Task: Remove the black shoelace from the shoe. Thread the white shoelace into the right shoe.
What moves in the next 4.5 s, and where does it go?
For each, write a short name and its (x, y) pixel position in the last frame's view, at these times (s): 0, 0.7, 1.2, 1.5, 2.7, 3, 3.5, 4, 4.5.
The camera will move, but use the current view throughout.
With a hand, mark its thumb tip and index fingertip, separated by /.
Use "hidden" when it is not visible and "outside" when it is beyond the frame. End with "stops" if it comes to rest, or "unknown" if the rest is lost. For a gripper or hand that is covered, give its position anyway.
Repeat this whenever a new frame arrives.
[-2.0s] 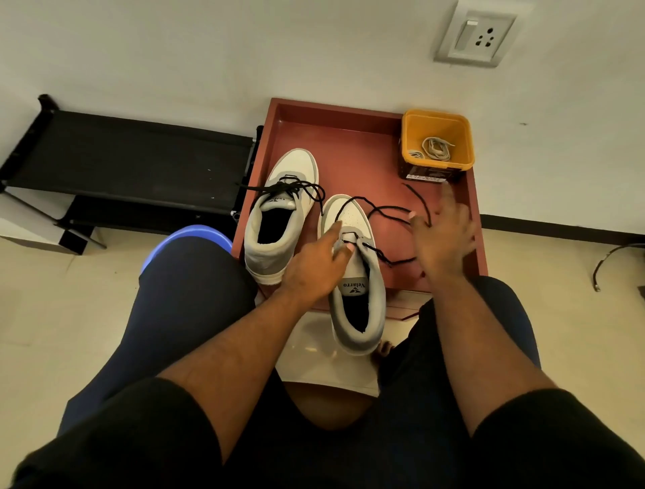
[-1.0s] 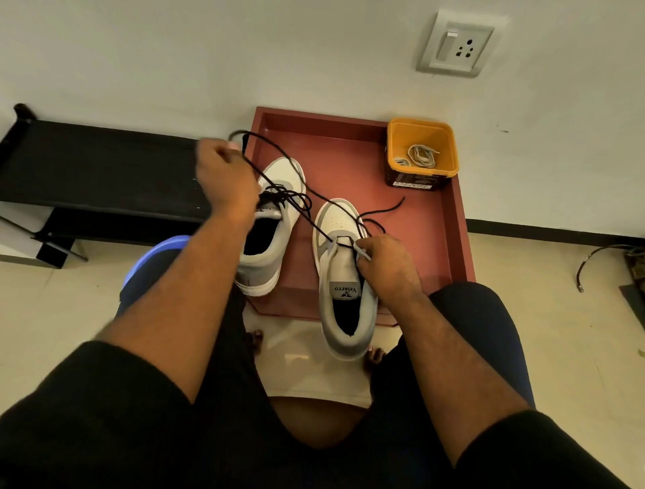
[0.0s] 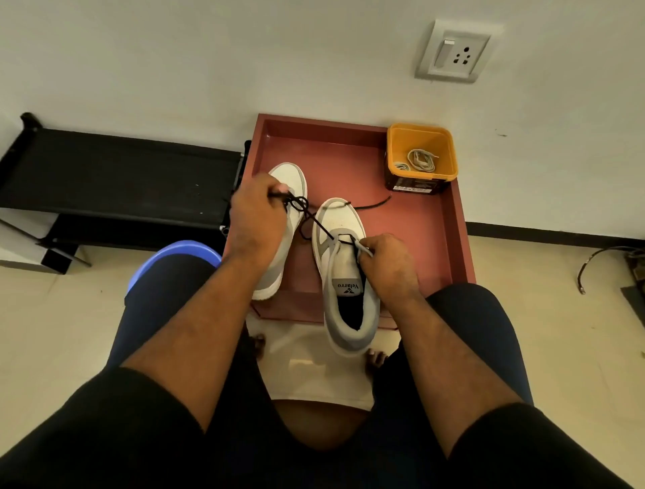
black shoelace: (307, 212) outside (1, 8) outside (171, 291) hidden hidden hidden hidden
white shoelace: (422, 160) (422, 160) (422, 160) (422, 160) (422, 160) (422, 160) (422, 160) (414, 157) (430, 145)
left hand: (274, 194)/(285, 190) outside outside outside (149, 269)/(164, 258) (198, 190)/(205, 185) (379, 160)/(378, 144) (399, 175)/(394, 159) (406, 147)/(400, 115)
right hand: (364, 251)/(357, 260) (242, 197)/(262, 131) outside outside (170, 232)/(164, 238) (225, 164)/(216, 163) (434, 130)/(427, 127) (419, 160)/(418, 155) (430, 155)/(425, 161)

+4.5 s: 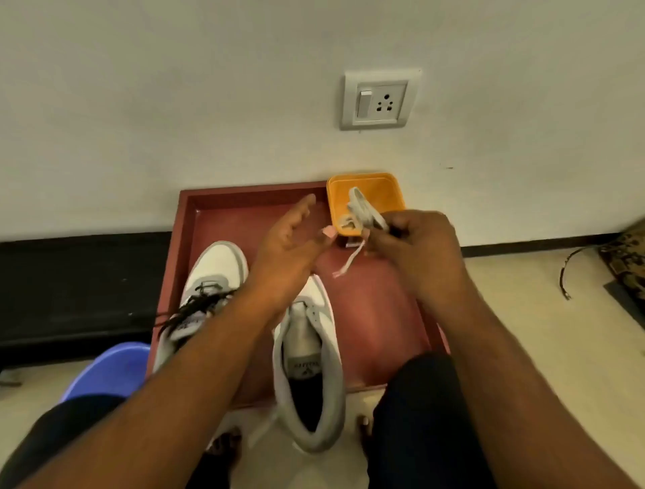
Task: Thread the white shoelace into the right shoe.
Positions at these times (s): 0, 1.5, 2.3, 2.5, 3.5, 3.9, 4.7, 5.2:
white and grey sneaker: (307, 360) (307, 360) (307, 360) (307, 360) (302, 359) (300, 378) (299, 369) (300, 367)
white shoelace: (364, 215) (223, 412) (227, 406) (205, 356) (256, 272) (270, 256) (275, 245) (275, 245)
left hand: (334, 226)/(321, 188) (171, 378)/(184, 386) (188, 328)/(195, 329) (162, 251)/(174, 259) (325, 390)/(317, 394) (279, 348)/(287, 336) (294, 339)/(295, 340) (298, 336)/(297, 344)
right hand: (365, 229)/(361, 236) (318, 415)/(313, 419) (316, 394)/(312, 399) (325, 389)/(323, 394) (336, 338)/(338, 336) (325, 340)/(331, 327) (312, 320)/(317, 305) (308, 327)/(307, 307)

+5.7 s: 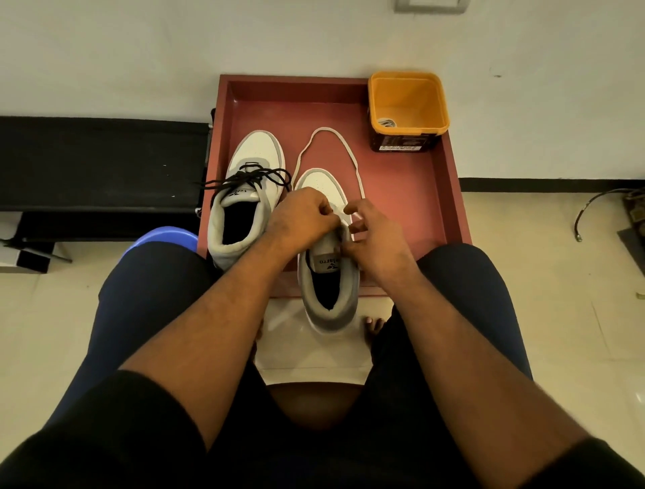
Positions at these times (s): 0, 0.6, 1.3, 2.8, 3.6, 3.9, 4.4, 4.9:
white and grey sneaker: (326, 250) (319, 233) (321, 230) (335, 236) (337, 231) (334, 235) stops
white shoelace: (319, 131) (307, 151) (285, 200) (285, 212) (292, 100) (296, 195) (290, 193) (307, 183)
left hand: (334, 220)/(330, 227) (326, 287)/(327, 271) (324, 286)/(322, 263) (291, 257)/(290, 264) outside/(376, 1) (294, 195)/(296, 200) (282, 179)/(278, 177) (320, 202)/(317, 200)
right hand: (338, 245)/(342, 210) (325, 235)/(320, 230) (358, 259)/(358, 263) (328, 240)/(332, 238) (323, 263)/(327, 255) (329, 243)/(329, 242) (305, 222)/(301, 217) (311, 205)/(322, 171)

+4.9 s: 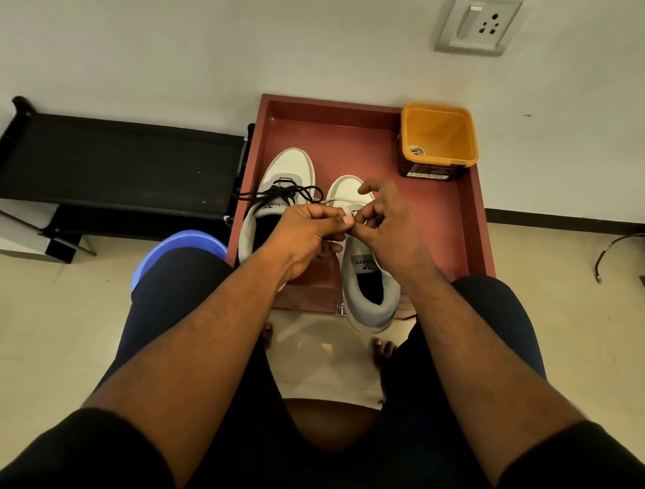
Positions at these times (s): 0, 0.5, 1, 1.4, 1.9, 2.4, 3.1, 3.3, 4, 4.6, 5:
white and grey sneaker: (363, 254) (362, 251) (361, 249) (361, 247) (367, 249) (361, 254) (363, 238) stops
white shoelace: (341, 203) (345, 206) (349, 211) (332, 200) (347, 208) (351, 222) (356, 226) (357, 218) (357, 217) (357, 220) (354, 225)
left hand: (351, 222)/(349, 220) (342, 208)/(345, 212) (345, 210)/(345, 212) (348, 213)/(356, 214) (347, 235)/(335, 253) (348, 285)/(347, 302) (335, 271)/(336, 270) (335, 293)/(330, 304) (365, 288)/(349, 246) (342, 285)/(338, 266) (340, 285)/(334, 294)
right hand: (343, 224)/(358, 193) (358, 224)/(349, 224) (354, 220)/(348, 213) (354, 221)/(348, 225) (371, 267)/(368, 266) (367, 300)/(364, 287) (369, 287)/(365, 267) (368, 284)/(365, 265) (392, 274)/(386, 254) (388, 291)/(390, 257) (359, 291)/(375, 253)

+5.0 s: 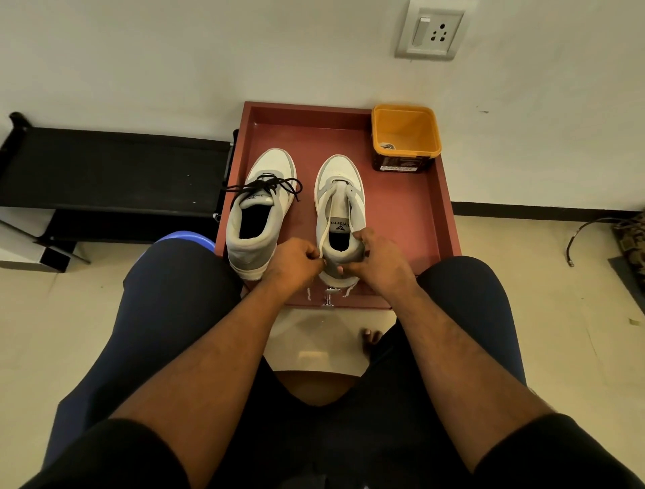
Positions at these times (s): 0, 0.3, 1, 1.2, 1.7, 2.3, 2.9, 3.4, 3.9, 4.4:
white and grey sneaker: (340, 220) (337, 231) (336, 233) (336, 233) (336, 233) (336, 233) (337, 233) (330, 247) (326, 255) (325, 256)
white shoelace: (331, 210) (332, 221) (342, 210) (345, 222) (345, 224) (346, 219) (335, 209) (327, 240) (321, 249) (331, 236)
left hand: (321, 264)/(315, 272) (341, 251)/(338, 255) (297, 191)/(295, 200) (348, 224)/(350, 218) (342, 225)/(342, 211) (344, 227)/(347, 209) (332, 204)/(331, 206) (334, 217)/(333, 221) (326, 223)/(329, 227) (330, 225)/(334, 227)
right hand: (338, 268)/(351, 235) (343, 282)/(350, 256) (362, 220)/(360, 223) (353, 222)/(351, 225) (347, 226)/(348, 229) (346, 213)/(353, 221) (338, 214)/(343, 204) (348, 232)/(334, 221) (338, 238)/(325, 226) (339, 222)/(331, 227)

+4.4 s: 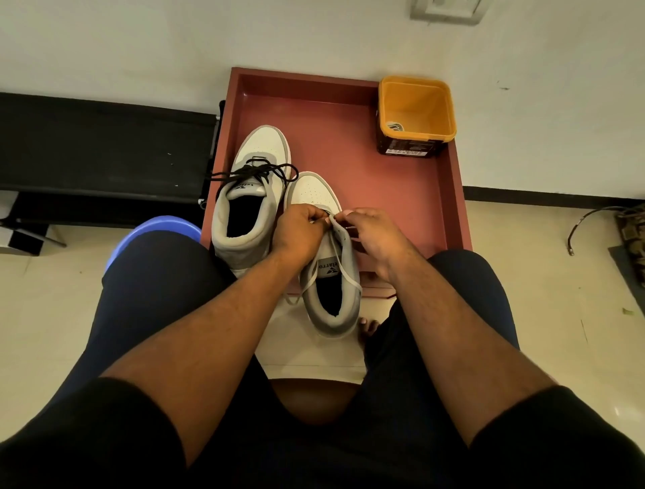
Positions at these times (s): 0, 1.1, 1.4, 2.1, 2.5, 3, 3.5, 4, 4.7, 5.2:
white shoelace: (331, 232) (342, 210) (353, 215) (338, 220) (349, 214) (362, 214) (353, 247) (329, 244) (337, 224) (330, 216)
left hand: (329, 219)/(334, 221) (321, 229)/(329, 207) (318, 227)/(328, 208) (318, 227)/(324, 192) (330, 215)/(315, 188) (313, 232)/(312, 215) (355, 277)/(355, 281) (315, 260)/(314, 272) (321, 239)/(315, 255) (314, 239)/(329, 232)
right hand: (341, 217)/(331, 223) (358, 187)/(355, 187) (385, 188)/(393, 168) (340, 220)/(337, 208) (358, 202)/(363, 192) (353, 267)/(369, 223) (356, 237)/(352, 224) (332, 241)/(329, 238) (319, 254)/(309, 235) (334, 213)/(329, 213)

